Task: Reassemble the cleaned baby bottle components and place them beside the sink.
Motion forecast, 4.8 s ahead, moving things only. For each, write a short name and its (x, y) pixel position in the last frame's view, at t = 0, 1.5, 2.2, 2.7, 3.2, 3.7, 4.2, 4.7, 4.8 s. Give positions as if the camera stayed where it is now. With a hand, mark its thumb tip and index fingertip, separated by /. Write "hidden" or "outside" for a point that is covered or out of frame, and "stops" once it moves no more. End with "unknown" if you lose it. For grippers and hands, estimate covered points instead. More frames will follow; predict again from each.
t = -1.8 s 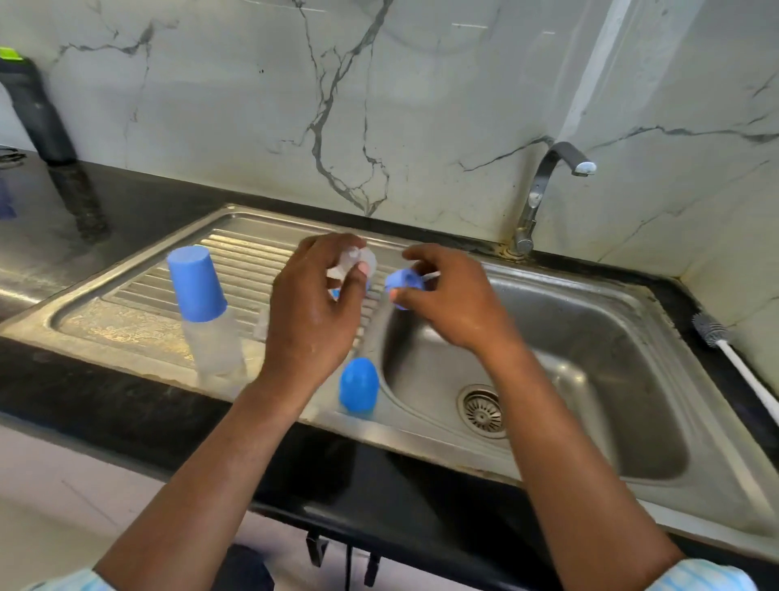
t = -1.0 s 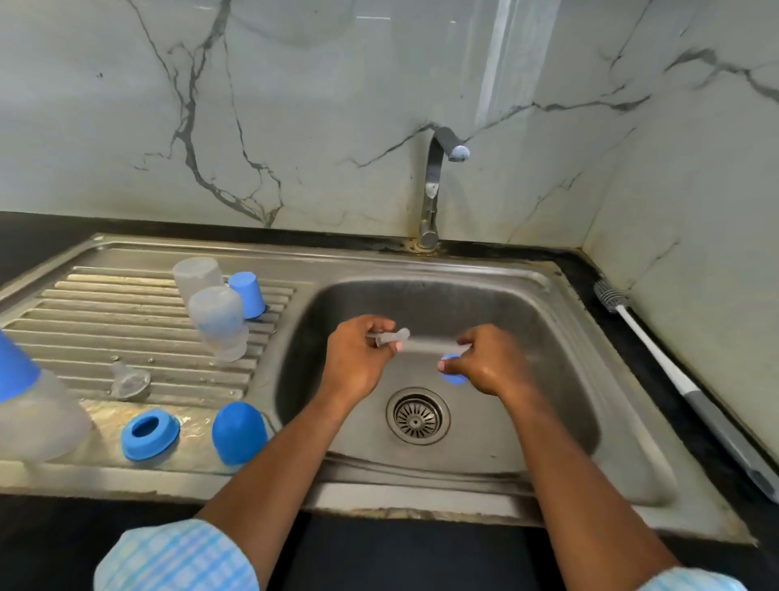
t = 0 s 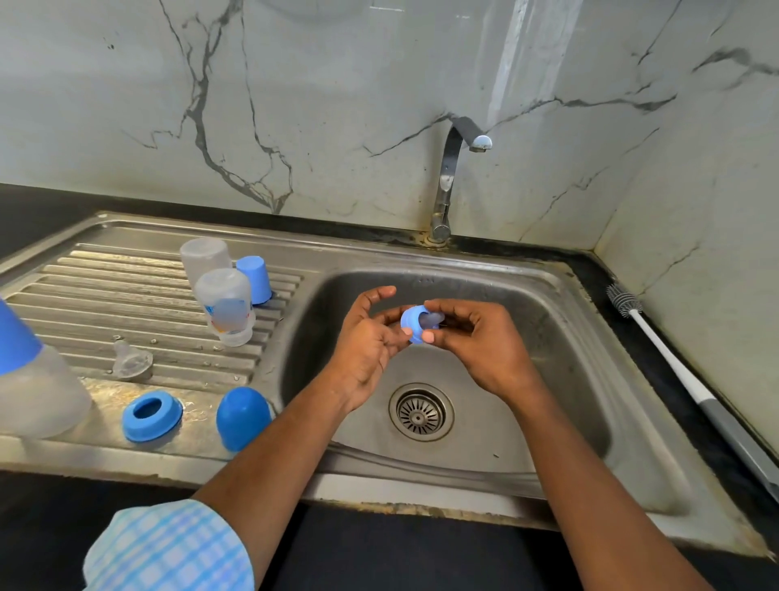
clear narrow bottle nipple: (431, 320) (445, 331) (438, 315) (432, 320) (436, 319) (422, 315) stops
light blue bottle collar ring: (414, 324) (431, 338) (423, 327) (431, 329) (432, 328) (429, 332) stops
plain clear baby bottle: (204, 258) (204, 258) (204, 258) (204, 258) (204, 258) (204, 258) (201, 263) (197, 269) (188, 233)
left hand: (406, 339)/(400, 292) (444, 360)/(443, 325) (446, 351)/(425, 310) (399, 360)/(403, 295) (393, 351)/(401, 293) (396, 344)/(402, 297) (237, 222)/(240, 209) (229, 250)/(189, 239) (214, 215)/(178, 191)
right hand: (424, 337)/(425, 304) (450, 323)/(446, 315) (416, 330)/(425, 318) (413, 340)/(427, 310) (415, 339)/(433, 311) (411, 334)/(420, 328) (409, 339)/(421, 333) stops

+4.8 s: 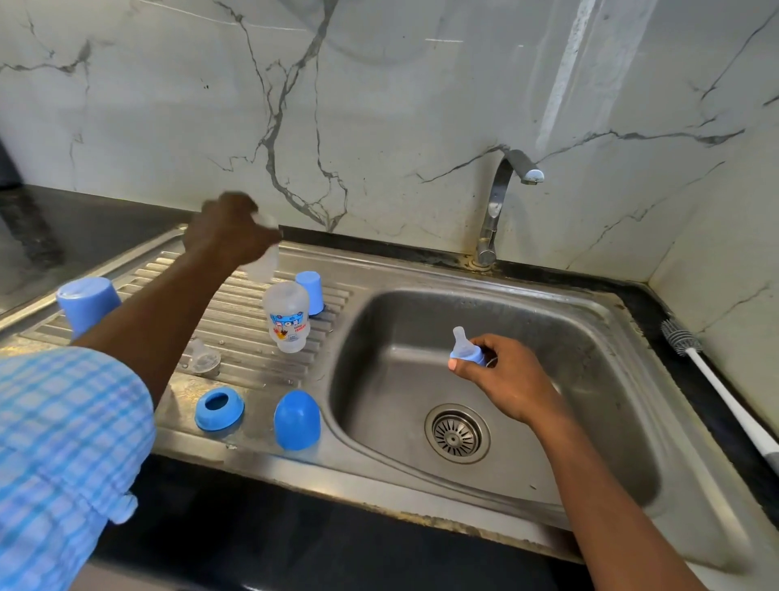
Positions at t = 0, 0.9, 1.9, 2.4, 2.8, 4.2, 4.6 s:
clear narrow bottle nipple: (461, 340) (546, 306) (548, 318) (522, 324) (509, 313) (491, 310) (495, 318)
light blue bottle collar ring: (467, 357) (531, 310) (526, 329) (502, 330) (495, 328) (481, 328) (485, 335)
plain clear baby bottle: (260, 250) (460, 335) (485, 344) (471, 354) (474, 358) stops
left hand: (283, 234)/(254, 212) (473, 345)/(458, 292) (483, 360)/(477, 329) (481, 388)/(470, 331) (483, 391)/(470, 333) (483, 388)/(463, 329) (482, 390)/(471, 331)
right hand: (449, 360)/(461, 351) (516, 316)/(535, 313) (523, 318)/(514, 321) (480, 331)/(509, 330) (492, 338)/(498, 302) (487, 344)/(507, 286) (486, 353)/(493, 294)

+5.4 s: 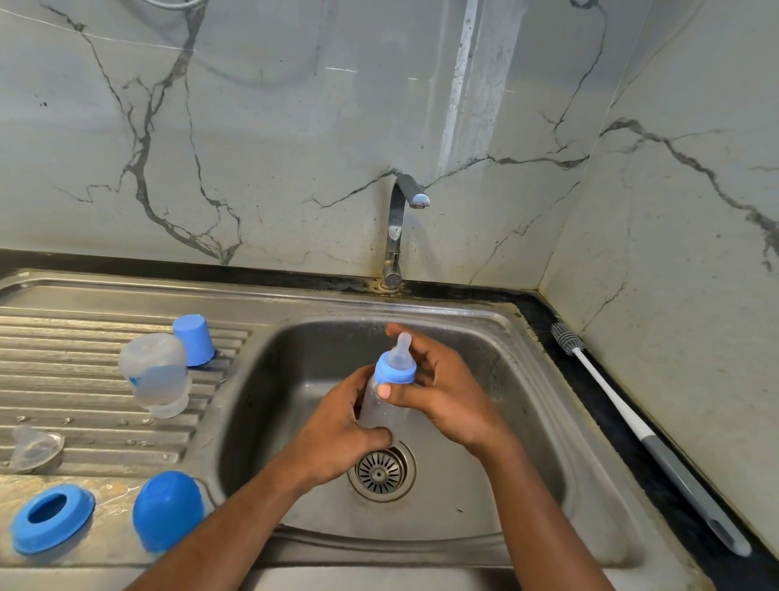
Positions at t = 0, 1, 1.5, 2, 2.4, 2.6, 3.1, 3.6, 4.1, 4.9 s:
clear narrow bottle nipple: (400, 351) (386, 323) (374, 322) (367, 327) (366, 329) (369, 325) (414, 298) (421, 302) (374, 331) hidden
light blue bottle collar ring: (396, 370) (384, 345) (375, 344) (371, 349) (369, 350) (371, 345) (412, 319) (418, 324) (383, 351) hidden
plain clear baby bottle: (385, 408) (380, 377) (376, 381) (374, 386) (374, 386) (376, 382) (405, 355) (409, 359) (397, 380) (389, 369)
light blue cylindrical bottle cap: (194, 339) (194, 339) (194, 339) (194, 339) (198, 349) (223, 297) (325, 309) (363, 340) (311, 334) (339, 344)
left hand: (393, 438)/(396, 374) (399, 409)/(376, 338) (328, 390)/(328, 348) (167, 301)/(158, 296) (218, 337)/(184, 313) (228, 305)/(217, 277) (345, 309)/(316, 284) (367, 374)/(354, 342) (302, 324)/(290, 321) (326, 333)/(321, 324)
right hand: (379, 394)/(386, 330) (358, 396)/(374, 353) (352, 394)/(377, 346) (352, 399)/(376, 351) (353, 395)/(376, 348) (355, 391)/(379, 345) (384, 354)/(415, 323) (387, 356)/(422, 326) (376, 395)/(404, 354) (370, 389)/(388, 340)

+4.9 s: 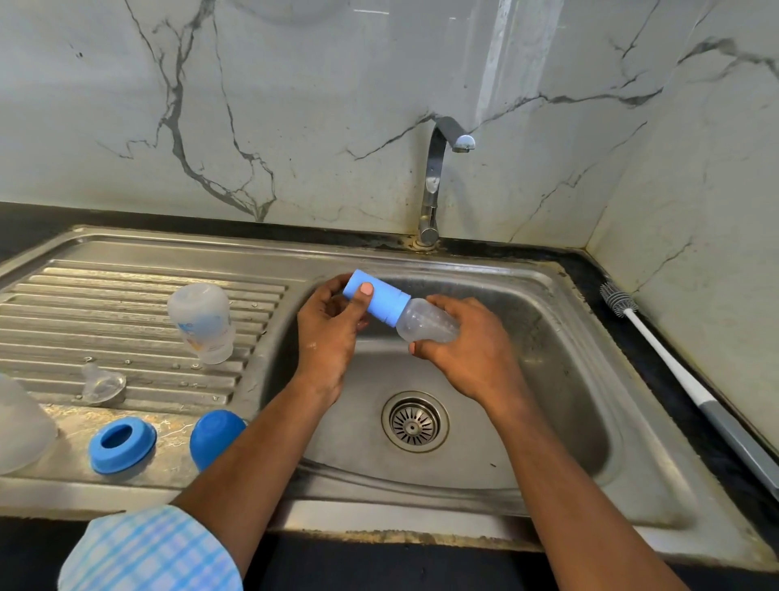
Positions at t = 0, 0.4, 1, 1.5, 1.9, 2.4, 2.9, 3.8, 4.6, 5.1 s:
plain clear baby bottle: (427, 324) (421, 337) (383, 336) outside outside outside stops
light blue cylindrical bottle cap: (376, 297) (383, 300) (366, 254) outside outside outside outside stops
bright blue bottle collar ring: (122, 445) (122, 445) (122, 445) (122, 445) (122, 445) (122, 445) (122, 445) (122, 445) (122, 445) (103, 447)
left hand: (363, 286)/(358, 278) (371, 296)/(370, 274) (374, 320)/(363, 296) outside outside outside outside (135, 360)/(153, 326) (107, 385)/(125, 365) (76, 328)/(111, 286)
right hand: (407, 342)/(426, 294) (405, 350)/(412, 324) (360, 335)/(389, 294) outside outside outside outside (215, 345)/(226, 300) (248, 376)/(239, 357) (88, 471)/(109, 410)

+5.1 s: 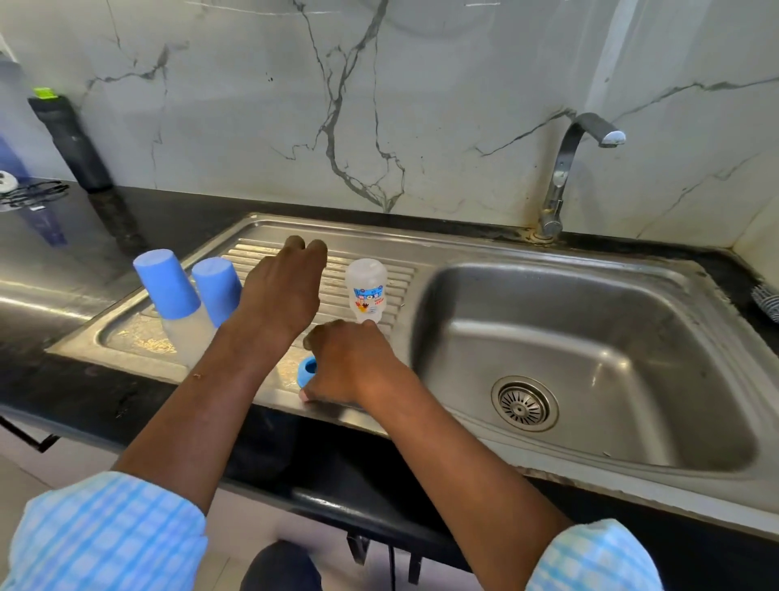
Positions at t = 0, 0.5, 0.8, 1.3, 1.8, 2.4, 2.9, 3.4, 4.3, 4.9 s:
clear wide bottle nipple: hidden (357, 258) (387, 229) (514, 278) (515, 290) (550, 298) (557, 305) (564, 313) (552, 299) (610, 271)
bright blue bottle collar ring: (308, 372) (319, 339) (512, 240) (563, 319) (578, 270) (541, 303) (534, 320) (548, 320) (532, 311) (600, 286)
left hand: (297, 284)/(316, 256) (344, 253)/(351, 245) (382, 223)/(380, 218) (521, 268)/(516, 272) (531, 293)/(523, 283) (544, 317)/(522, 276) (562, 329)/(552, 306) (569, 339)/(569, 305) (564, 320)/(546, 291) (525, 314)/(523, 269)
right hand: (303, 386)/(310, 347) (325, 339)/(332, 325) (498, 256)/(524, 197) (558, 326)/(571, 315) (566, 283)/(584, 262) (538, 314)/(548, 285) (549, 301)/(544, 300) (573, 293)/(565, 297) (534, 310)/(557, 272) (582, 287)/(599, 276)

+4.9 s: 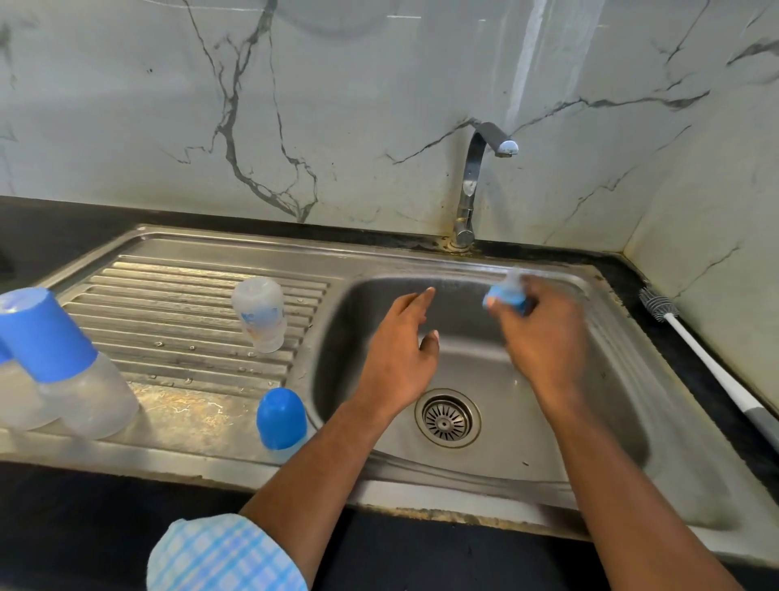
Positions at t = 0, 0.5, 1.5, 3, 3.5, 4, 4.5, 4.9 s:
clear wide bottle nipple: (512, 283) (476, 303) (506, 321) (499, 270) (475, 266) (495, 281) (494, 277) (479, 255)
bright blue bottle collar ring: (506, 297) (477, 319) (494, 332) (484, 289) (467, 286) (483, 299) (486, 294) (472, 277)
clear baby bottle with cartoon print: (260, 313) (269, 296) (433, 308) (461, 317) (451, 317) (464, 327) (475, 327) (460, 311)
left hand: (434, 331)/(429, 283) (301, 308)/(256, 269) (456, 321)/(423, 273) (476, 337)/(455, 302) (470, 332)/(443, 302) (482, 353)/(461, 316) (498, 356)/(461, 321) (487, 342)/(454, 289)
right hand: (487, 301)/(504, 288) (461, 322)/(495, 265) (484, 326)/(499, 322) (551, 251)/(524, 266) (517, 280)/(528, 243) (484, 319)/(495, 263) (466, 307)/(523, 247) (441, 330)/(460, 285)

